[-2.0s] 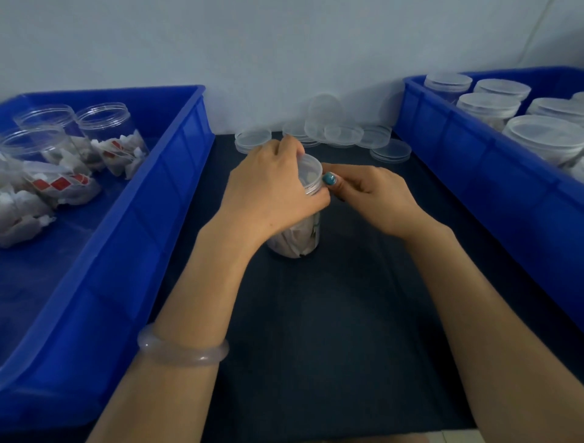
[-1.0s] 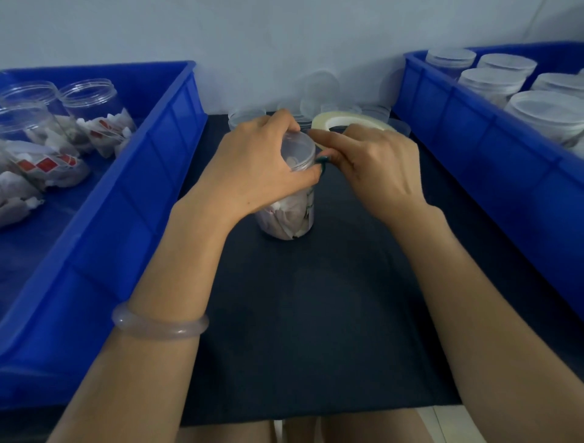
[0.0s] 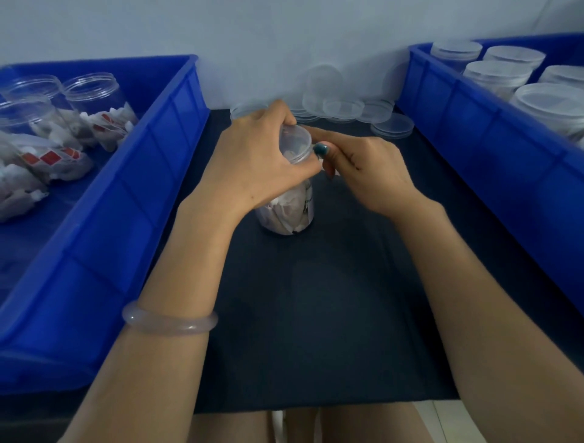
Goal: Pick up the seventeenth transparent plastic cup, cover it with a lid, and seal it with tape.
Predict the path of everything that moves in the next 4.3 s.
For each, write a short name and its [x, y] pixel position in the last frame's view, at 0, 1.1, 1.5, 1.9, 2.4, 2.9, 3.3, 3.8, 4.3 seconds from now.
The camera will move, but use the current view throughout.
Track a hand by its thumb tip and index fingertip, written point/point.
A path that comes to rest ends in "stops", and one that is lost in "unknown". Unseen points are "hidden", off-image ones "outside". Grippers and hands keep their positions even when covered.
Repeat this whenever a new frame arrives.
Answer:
clear lidded plastic jar with sachets: [285, 189] [283, 188] [281, 185] [281, 185] [278, 184] [278, 180] [279, 182] [281, 180] [282, 175]
roll of yellowish clear tape: hidden [364, 128] [357, 126] [361, 124] [357, 125] [360, 121] [373, 119] [368, 149] [362, 185]
left hand: [318, 156]/[293, 124] [318, 151]/[294, 123] [315, 146]/[289, 119] [317, 145]/[290, 120] [315, 142]/[287, 118] [317, 144]/[290, 120] [325, 157]/[301, 129] [329, 155]/[305, 131] [326, 149]/[304, 115]
right hand: [321, 140]/[301, 124] [338, 143]/[332, 145] [329, 137]/[324, 133] [332, 134]/[327, 130] [329, 131]/[324, 125] [330, 130]/[325, 124] [343, 121]/[342, 119] [331, 171]/[325, 151] [321, 205]/[332, 184]

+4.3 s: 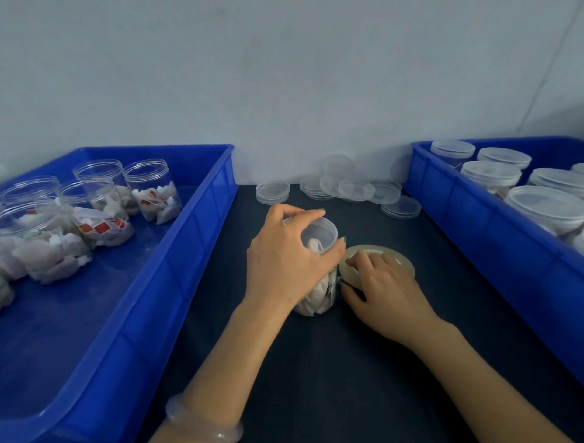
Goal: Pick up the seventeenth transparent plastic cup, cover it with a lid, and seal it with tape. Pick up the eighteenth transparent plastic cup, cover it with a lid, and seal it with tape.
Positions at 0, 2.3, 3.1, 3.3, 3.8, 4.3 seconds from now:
clear lidded plastic jar with sachets: [313, 271] [545, 152] [515, 180] [512, 184] hidden hidden
clear plastic jar with sachets: [44, 242] [44, 242] [44, 242] [44, 242] [39, 245] [47, 270]
left hand: [346, 241]/[326, 209] [313, 255]/[320, 245] [320, 279]/[324, 261] [269, 343]/[273, 316] outside [16, 260]/[13, 258]
right hand: [339, 284]/[348, 263] [491, 140]/[528, 122] [468, 177]/[487, 154] [334, 214]/[313, 193] outside [18, 298]/[37, 214]

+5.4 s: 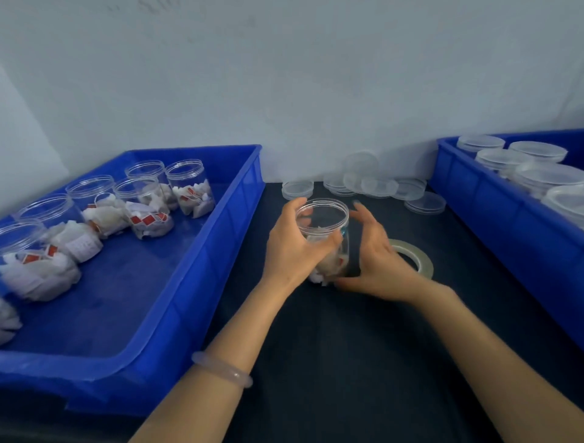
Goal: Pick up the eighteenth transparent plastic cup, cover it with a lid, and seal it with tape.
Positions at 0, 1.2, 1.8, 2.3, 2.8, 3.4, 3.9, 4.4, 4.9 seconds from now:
clear plastic jar with sachets: [324, 243] [336, 245] stops
roll of yellowish clear tape: [401, 263] [389, 216] [375, 232] [411, 212] [394, 227] [414, 234] [416, 233] [400, 254] [393, 253]
left hand: [339, 234]/[307, 199] [354, 231]/[339, 189] [321, 212]/[322, 206] [335, 233]/[329, 230] [270, 229]/[281, 234] [316, 254]/[315, 250] [307, 178]/[313, 168] [309, 207]/[288, 180] [302, 193]/[291, 179]
right hand: [327, 283]/[350, 209] [354, 243]/[364, 222] [356, 250]/[362, 242] [380, 222]/[401, 213] [367, 240]/[378, 234] [375, 242]/[396, 235] [417, 230]/[418, 247] [375, 264]/[394, 271] [368, 269]/[382, 269]

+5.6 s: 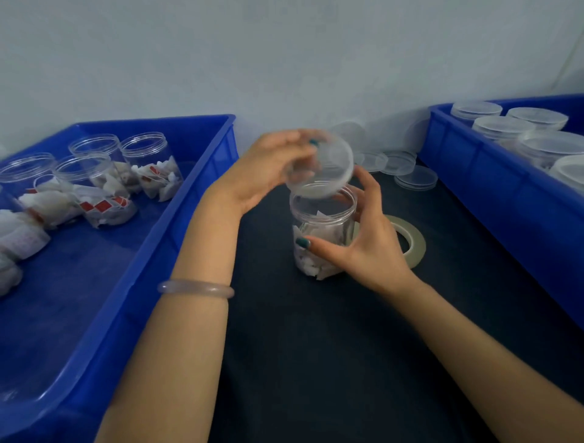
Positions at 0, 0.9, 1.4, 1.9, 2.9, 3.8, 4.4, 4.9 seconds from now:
clear plastic jar with sachets: [322, 232] [324, 238] [320, 252] [325, 270] [327, 230] [304, 246] [297, 233] [297, 233]
roll of yellowish clear tape: [392, 242] [392, 242] [392, 242] [392, 242] [392, 242] [374, 249] [383, 244] [391, 240]
clear round plastic lid: [320, 166] [323, 195] [320, 200] [314, 212] [325, 190] [298, 195] [293, 199] [293, 199]
left hand: [313, 146]/[330, 136] [358, 192]/[316, 178] [352, 204]/[341, 194] [341, 209]/[349, 205] [344, 168]/[320, 197] [324, 196]/[328, 179] [355, 213]/[356, 198] [342, 224]/[344, 213]
right hand: [300, 244]/[348, 168] [300, 248]/[330, 204] [305, 247]/[314, 216] [315, 258]/[303, 239] [299, 248]/[346, 193] [330, 270]/[339, 226] [355, 233]/[374, 250] [367, 219]/[379, 257]

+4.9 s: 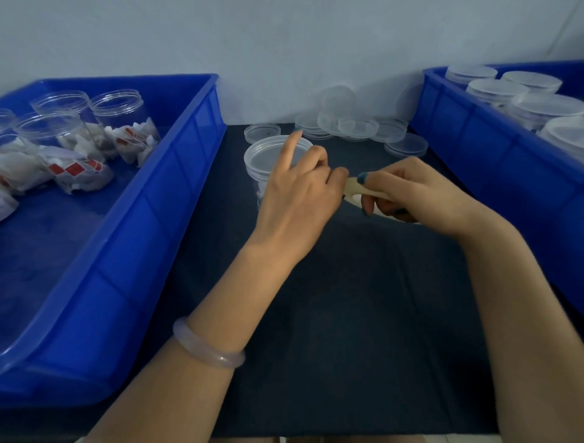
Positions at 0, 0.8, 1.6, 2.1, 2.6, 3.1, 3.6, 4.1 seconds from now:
clear plastic jar with sachets: [276, 183] [276, 183] [276, 183] [276, 183] [276, 183] [287, 193] [286, 193] [291, 191]
roll of yellowish clear tape: [379, 197] [374, 198] [369, 218] [384, 164] [371, 161] [358, 153] [344, 155] [337, 163]
left hand: [330, 186]/[332, 175] [325, 211]/[322, 199] [308, 205]/[309, 202] [271, 186]/[271, 186] [245, 183]/[241, 185] [270, 174]/[258, 177] [266, 172]/[244, 172] [313, 182]/[269, 140]
right hand: [356, 178]/[367, 218] [386, 157]/[394, 198] [350, 182]/[361, 233] [330, 174]/[370, 175] [319, 168]/[357, 166] [315, 160]/[349, 154] [309, 164]/[336, 166] [316, 157]/[331, 175]

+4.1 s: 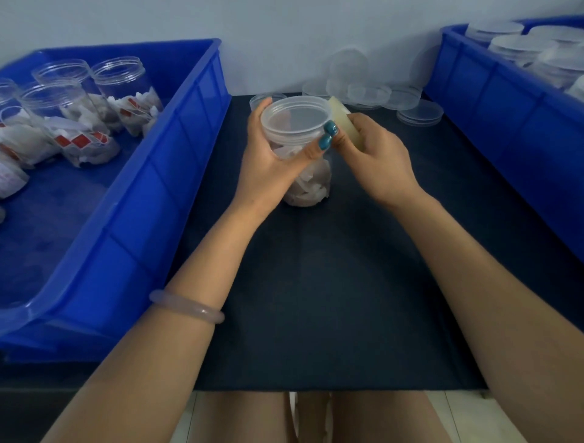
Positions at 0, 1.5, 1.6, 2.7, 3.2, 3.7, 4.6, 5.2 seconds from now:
clear plastic jar with sachets: [301, 153] [309, 161] [311, 142] [302, 170] [307, 171] [307, 157] [314, 174] [306, 173]
roll of yellowish clear tape: [348, 127] [371, 144] [370, 128] [369, 128] [376, 124] [381, 121] [370, 133] [370, 130]
clear round plastic lid: [297, 118] [312, 112] [315, 100] [308, 121] [312, 122] [304, 123] [315, 135] [305, 135]
left hand: [322, 148]/[276, 106] [289, 111]/[301, 103] [287, 105]/[283, 96] [327, 142]/[311, 109] [323, 128]/[289, 94] [334, 158]/[291, 103] [382, 187]/[324, 114] [342, 165]/[324, 102]
right hand: [326, 121]/[341, 142] [341, 138]/[353, 169] [339, 131]/[352, 166] [344, 132]/[358, 115] [350, 126]/[336, 110] [362, 134]/[346, 98] [344, 153]/[330, 114] [345, 144]/[326, 110]

